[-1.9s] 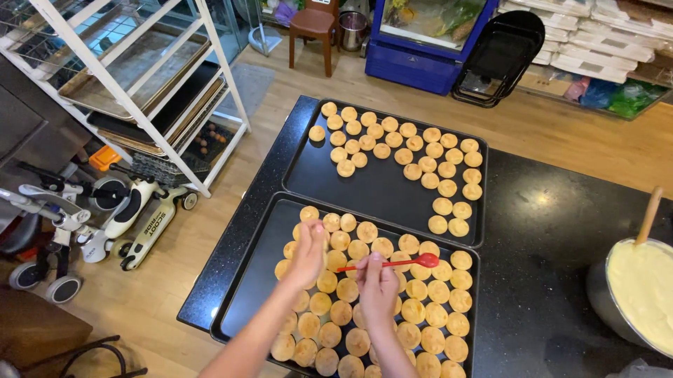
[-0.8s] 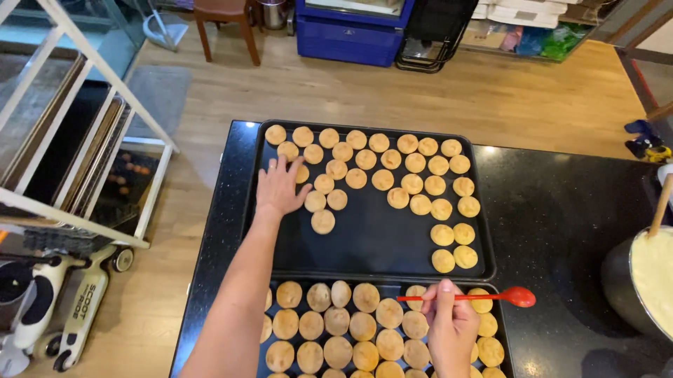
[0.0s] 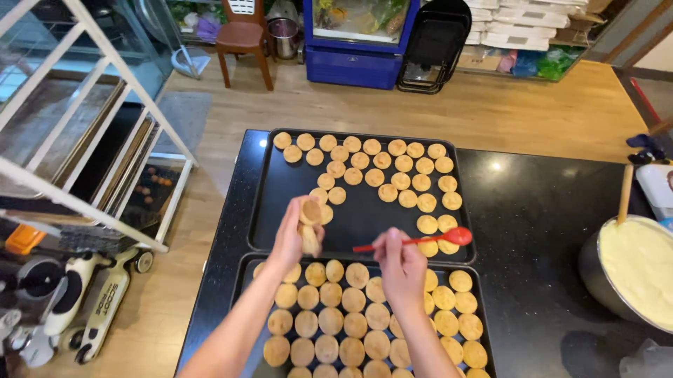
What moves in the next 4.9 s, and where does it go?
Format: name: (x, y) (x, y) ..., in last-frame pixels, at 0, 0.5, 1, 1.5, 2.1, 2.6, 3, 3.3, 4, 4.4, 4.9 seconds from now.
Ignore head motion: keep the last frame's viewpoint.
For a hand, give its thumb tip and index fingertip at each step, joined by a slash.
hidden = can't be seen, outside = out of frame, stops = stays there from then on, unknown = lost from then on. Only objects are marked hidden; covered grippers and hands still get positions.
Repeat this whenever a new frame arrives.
red plastic spoon: (419, 240) (417, 347) (435, 314) (407, 343) (450, 343) (440, 357) outside outside (376, 326) (354, 336) (394, 293)
round golden pastry: (311, 210) (323, 295) (345, 310) (349, 309) (354, 308) (347, 321) (344, 319) (337, 315) (315, 314) (284, 320) (250, 325)
round golden pastry: (310, 239) (327, 349) (350, 364) (364, 364) (354, 357) (346, 376) (348, 371) (352, 356) hidden hidden (250, 353)
left hand: (295, 200)/(318, 202) (293, 293)/(334, 274) (330, 310)/(347, 289) (352, 317)/(366, 302) (334, 304)/(369, 295) (337, 318)/(368, 313) (331, 318)/(362, 308) (326, 317)/(343, 315) (308, 318)/(318, 309) (258, 319)/(242, 319) (323, 244)/(300, 226)
right hand: (395, 232)/(373, 251) (362, 334)/(342, 350) (390, 312)/(371, 341) (369, 342)/(363, 348) (407, 330)/(386, 351) (403, 361)/outside outside outside (350, 329)/(338, 361) (330, 335)/(318, 358) (374, 283)/(356, 299)

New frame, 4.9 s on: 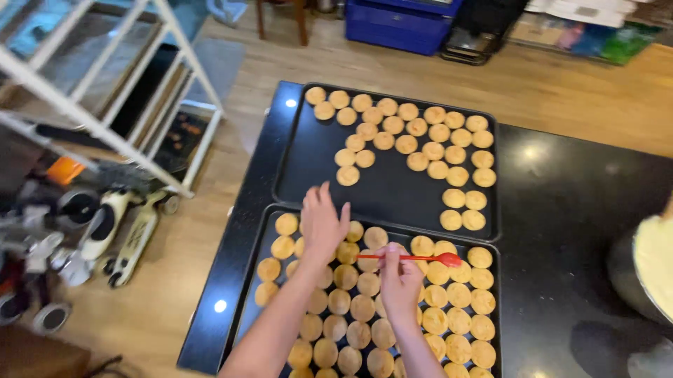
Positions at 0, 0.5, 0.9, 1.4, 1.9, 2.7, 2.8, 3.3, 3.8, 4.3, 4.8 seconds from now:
red plastic spoon: (413, 257) (483, 284) (485, 250) (464, 265) (474, 275) (479, 351) (451, 347) (430, 302) (396, 309) (387, 314) (422, 262)
round golden pastry: (348, 175) (347, 157) stops
round golden pastry: (365, 159) (365, 157) (378, 168) (381, 285) (389, 332) (372, 307) (374, 308) (364, 312) (307, 318) (268, 322) hidden
round golden pastry: hidden hidden hidden (415, 268) (429, 355) (381, 304) (386, 304) (363, 305) (343, 320) hidden hidden
left hand: (347, 204)/(326, 183) (383, 168)/(372, 143) (388, 168)/(383, 165) (377, 236)/(411, 231) (381, 278)/(408, 263) (345, 255)/(373, 268) (347, 259)/(377, 271) (333, 270)/(360, 279) (319, 295)/(339, 297) (282, 317)/(259, 318) (325, 260)/(308, 247)
right hand: (394, 245)/(375, 258) (466, 265)/(441, 270) (464, 234)/(441, 241) (424, 249)/(405, 271) (451, 266)/(422, 296) (434, 329)/(408, 342) (412, 336)/(393, 342) (404, 296)/(379, 320) (370, 313)/(355, 337) (370, 308)/(354, 332) (405, 249)/(383, 262)

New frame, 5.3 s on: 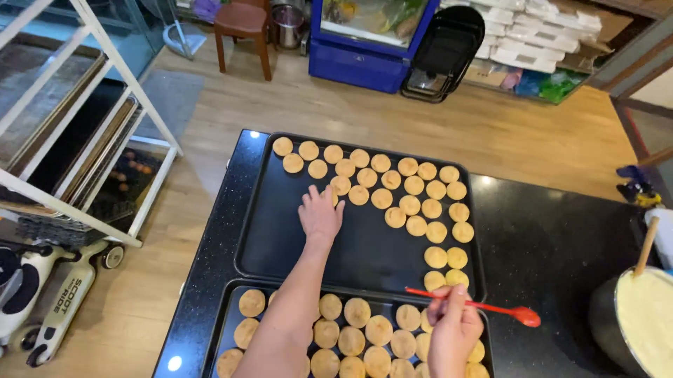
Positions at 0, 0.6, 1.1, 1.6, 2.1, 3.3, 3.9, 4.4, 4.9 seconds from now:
red plastic spoon: (475, 305) (459, 312) outside outside outside outside (427, 318) (461, 294) (433, 250)
round golden pastry: (331, 195) (332, 328) outside outside outside hidden hidden hidden hidden
round golden pastry: (324, 246) (337, 282) (355, 361) outside outside hidden hidden hidden hidden
round golden pastry: (292, 163) (292, 163) (292, 163) (292, 163) (292, 163) (292, 163) (292, 163) (314, 188) (339, 219)
round golden pastry: (318, 168) (318, 168) (318, 168) (318, 168) (318, 168) (318, 168) (318, 168) (328, 175) (336, 241)
left hand: (343, 205)/(329, 189) (319, 268)/(345, 259) (330, 347)/(362, 326) (345, 366)/(377, 354) outside outside (292, 275)/(276, 251) (331, 188)/(324, 162) (329, 210)/(343, 207)
right hand: (463, 286)/(437, 293) (424, 294)/(387, 309) outside outside outside outside (406, 303)/(382, 319) (445, 278)/(418, 288) (411, 237)/(392, 247)

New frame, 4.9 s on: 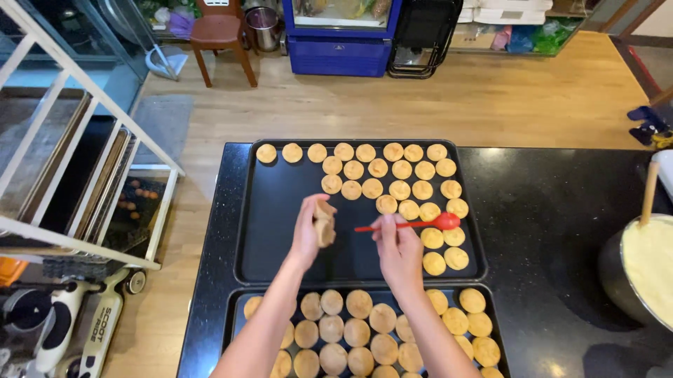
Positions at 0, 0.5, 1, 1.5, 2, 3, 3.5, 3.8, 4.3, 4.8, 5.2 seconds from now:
red plastic spoon: (410, 225) (478, 329) (514, 369) outside (479, 377) (402, 281) (416, 251) (404, 249) (437, 322) outside outside
round golden pastry: (324, 210) (382, 313) (429, 368) (415, 350) outside hidden hidden hidden hidden hidden hidden
round golden pastry: (324, 231) (381, 358) outside outside outside hidden hidden hidden hidden hidden hidden
round golden pastry: (266, 153) (266, 153) (266, 153) (266, 153) (266, 153) (266, 153) (269, 153) (288, 184) (349, 286) (456, 362) (454, 354)
round golden pastry: (292, 153) (292, 153) (292, 153) (292, 153) (292, 153) (292, 153) (294, 153) (303, 185) (346, 332) outside outside
left hand: (311, 203)/(326, 198) (350, 289)/(382, 269) (406, 340)/(430, 311) (381, 327)/(413, 307) (361, 365)/(379, 329) (280, 222)/(259, 203) (302, 163)/(293, 140) (312, 188)/(301, 176) (324, 275)/(360, 262) (439, 357)/(467, 324) (502, 377)/(500, 340)
right hand: (386, 216)/(371, 228) (425, 315)/(404, 337) (459, 360)/(440, 371) outside outside (383, 277)/(368, 296) (397, 241)/(377, 261) (384, 239)/(366, 257) (388, 304)/(368, 326) outside outside

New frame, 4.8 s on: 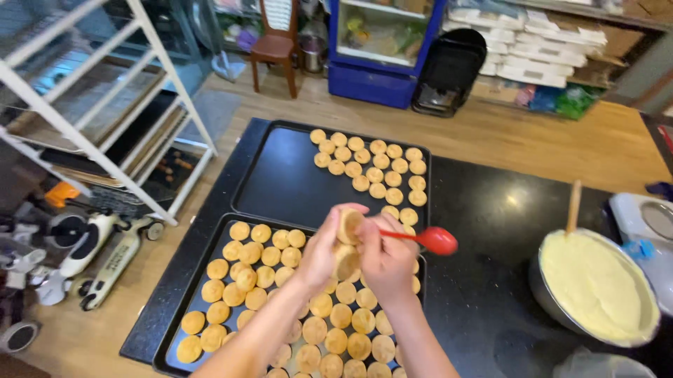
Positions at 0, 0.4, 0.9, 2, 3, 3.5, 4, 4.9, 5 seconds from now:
red plastic spoon: (408, 236) (432, 233) (419, 231) (360, 249) (405, 234) (438, 228) (438, 197) (431, 284) (431, 275)
round golden pastry: (350, 226) (357, 234) (364, 243) (322, 248) hidden hidden hidden hidden hidden
round golden pastry: (346, 261) (379, 274) (366, 277) (322, 278) hidden hidden hidden hidden hidden
round golden pastry: (322, 160) (322, 160) (322, 160) (322, 160) (322, 160) (335, 176) (355, 201) (371, 248) (379, 256)
round golden pastry: (336, 167) (336, 167) (336, 167) (336, 167) (336, 167) (347, 171) (349, 226) (367, 283) (373, 290)
left hand: (336, 211)/(364, 207) (374, 235)/(387, 228) (348, 233)/(366, 231) (309, 240)/(330, 237) (320, 194)/(308, 173) (354, 177)/(349, 160) (342, 187)/(363, 189) (354, 236)/(379, 234) (366, 245)/(391, 245)
right hand: (370, 218)/(356, 235) (404, 231)/(390, 252) (391, 229)/(378, 248) (336, 256)/(327, 283) (389, 224)/(372, 232) (425, 217)/(407, 226) (413, 180)/(393, 195) (395, 256)/(379, 265) (403, 254)/(387, 272)

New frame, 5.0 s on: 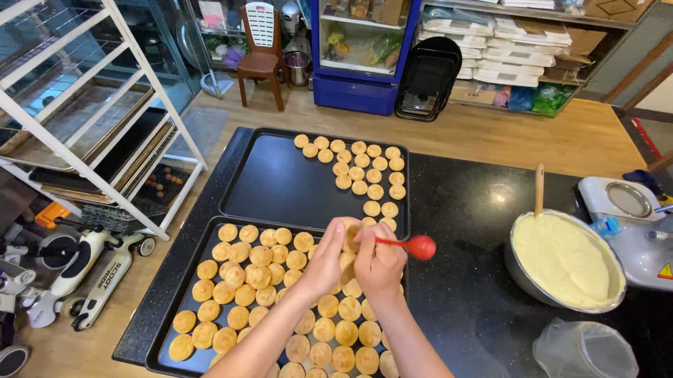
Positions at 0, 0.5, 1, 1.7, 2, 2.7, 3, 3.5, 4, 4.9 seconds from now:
red plastic spoon: (393, 243) (422, 250) (379, 264) (360, 252) (395, 255) (462, 243) (455, 224) (426, 221) (425, 226) (417, 254)
round golden pastry: (351, 235) (341, 233) (337, 228) (319, 252) hidden hidden hidden hidden hidden hidden
round golden pastry: (371, 208) (371, 208) (371, 208) (371, 208) (371, 208) (377, 208) (371, 197) (373, 220) (368, 227) (362, 233)
round golden pastry: (369, 223) (369, 223) (369, 223) (369, 223) (369, 223) (368, 233) (368, 238) (367, 249) (365, 257) (357, 259)
left hand: (337, 223)/(361, 223) (326, 222)/(354, 224) (320, 215)/(347, 217) (312, 243)/(327, 243) (308, 263)/(288, 254) (385, 214)/(377, 196) (376, 193)/(373, 194) (360, 207)/(381, 205) (359, 214)/(379, 216) (348, 218)/(371, 220)
right hand: (367, 226)/(355, 244) (401, 233)/(377, 243) (349, 251)/(339, 262) (341, 254)/(328, 277) (382, 248)/(366, 263) (448, 233)/(428, 243) (439, 214)/(420, 225) (398, 205)/(385, 220) (403, 215)/(387, 227) (390, 246)/(376, 261)

